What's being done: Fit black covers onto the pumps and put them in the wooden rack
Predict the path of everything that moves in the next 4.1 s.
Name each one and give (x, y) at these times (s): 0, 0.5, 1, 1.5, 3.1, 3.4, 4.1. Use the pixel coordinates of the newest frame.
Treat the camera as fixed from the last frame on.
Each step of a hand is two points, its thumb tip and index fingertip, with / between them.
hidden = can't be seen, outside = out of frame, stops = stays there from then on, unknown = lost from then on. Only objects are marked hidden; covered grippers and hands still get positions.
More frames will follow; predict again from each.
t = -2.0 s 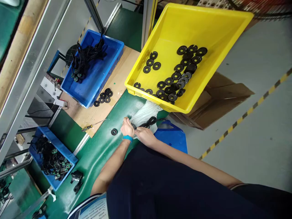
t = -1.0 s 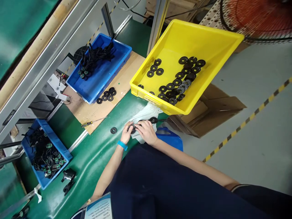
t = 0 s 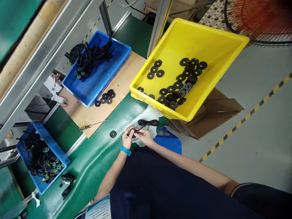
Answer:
black pump with cord: (132, 133) (127, 138) (114, 204) outside (101, 176) (100, 173) (98, 173)
left hand: (134, 130)/(134, 128) (136, 146)/(130, 134) (100, 213)/(109, 184) outside (93, 173)/(94, 172) (91, 172)/(92, 172) unknown
right hand: (133, 134)/(132, 131) (128, 143)/(129, 141) (98, 218)/(98, 199) outside unknown

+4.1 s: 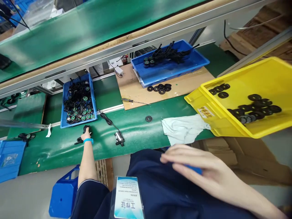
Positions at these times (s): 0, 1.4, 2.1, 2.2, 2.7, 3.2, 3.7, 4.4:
black pump with cord: hidden (185, 127) (180, 124) (179, 123) (178, 121) stops
right hand: (175, 168)/(161, 161) (204, 129)/(201, 132) (197, 125)/(195, 127) (197, 124)/(195, 126) (196, 118)/(194, 121) (195, 117)/(195, 121) (195, 115)/(193, 118) (191, 112)/(188, 114)

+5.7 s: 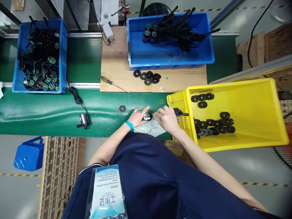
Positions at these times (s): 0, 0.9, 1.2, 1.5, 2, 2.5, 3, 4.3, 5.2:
black pump with cord: (147, 116) (147, 115) (147, 115) (146, 116) (149, 115) (150, 116) (151, 116) (154, 116) (156, 117)
round black cover: (122, 108) (122, 108) (122, 108) (122, 108) (125, 109) (145, 116) (148, 117) hidden hidden
left hand: (147, 122)/(150, 107) (147, 120)/(149, 106) (147, 122)/(150, 106) (145, 122)/(146, 105) (129, 111)/(127, 104) (147, 119)/(153, 111) (149, 120)/(156, 112) (159, 120)/(157, 102) (156, 119)/(161, 106)

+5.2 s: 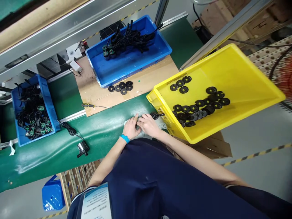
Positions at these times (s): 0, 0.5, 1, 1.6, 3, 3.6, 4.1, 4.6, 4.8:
black pump with cord: (137, 126) (134, 125) (138, 125) (144, 126) (139, 121) (139, 121) (144, 124) (145, 120) (144, 120)
left hand: (139, 128)/(138, 114) (127, 115)/(132, 120) unknown
right hand: (138, 123)/(137, 124) (137, 124)/(137, 126) (142, 123)/(141, 126) (148, 125)/(147, 128) (146, 120)/(145, 123) (145, 121)/(144, 123) (145, 121)/(145, 123) (147, 122)/(146, 125) (150, 122)/(145, 121)

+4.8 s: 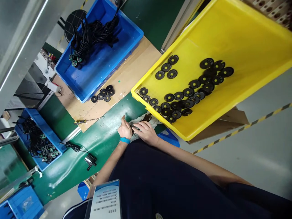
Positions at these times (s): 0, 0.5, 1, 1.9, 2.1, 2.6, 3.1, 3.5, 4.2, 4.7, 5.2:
black pump with cord: (132, 130) (131, 130) (133, 130) (132, 129) (130, 131) (118, 159) (105, 192) (87, 218) (91, 210) (86, 217) (96, 210)
round black cover: hidden hidden hidden hidden hidden (118, 159) (104, 192) (96, 197) (99, 192) (95, 196) (95, 210)
left hand: (125, 122)/(123, 117) (123, 123)/(127, 124) (123, 122)/(129, 125) (122, 121)/(126, 122) (121, 120)/(127, 124) (110, 157)/(118, 148) (84, 173)/(92, 174) outside outside outside (91, 209)/(95, 193)
right hand: (137, 132)/(132, 132) (132, 135)/(129, 128) (131, 135)/(129, 129) (129, 133)/(128, 128) (127, 134)/(126, 129) (116, 168)/(114, 149) (101, 201)/(99, 184) (95, 205)/(92, 190) (100, 194)/(94, 186) (93, 206)/(90, 190) (91, 216)/(89, 198)

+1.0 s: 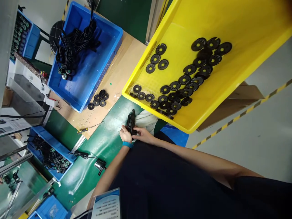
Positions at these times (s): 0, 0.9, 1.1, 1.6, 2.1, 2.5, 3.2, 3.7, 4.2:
black pump with cord: (132, 131) (131, 130) (129, 132) (119, 166) (112, 200) outside outside outside (106, 218)
round black cover: hidden hidden hidden (118, 166) (111, 200) (105, 206) (108, 200) (104, 205) (106, 218)
left hand: (121, 125)/(128, 127) (120, 124)/(124, 124) (119, 123)/(126, 125) (109, 167)/(117, 154) (89, 185)/(97, 184) outside outside outside (102, 218)/(103, 203)
right hand: (131, 137)/(128, 131) (129, 136)/(126, 130) (126, 137)/(125, 131) (117, 176)/(113, 156) (110, 209)/(105, 193) (105, 214)/(100, 200) (109, 202)/(102, 195) (105, 215)/(99, 199) outside/(99, 207)

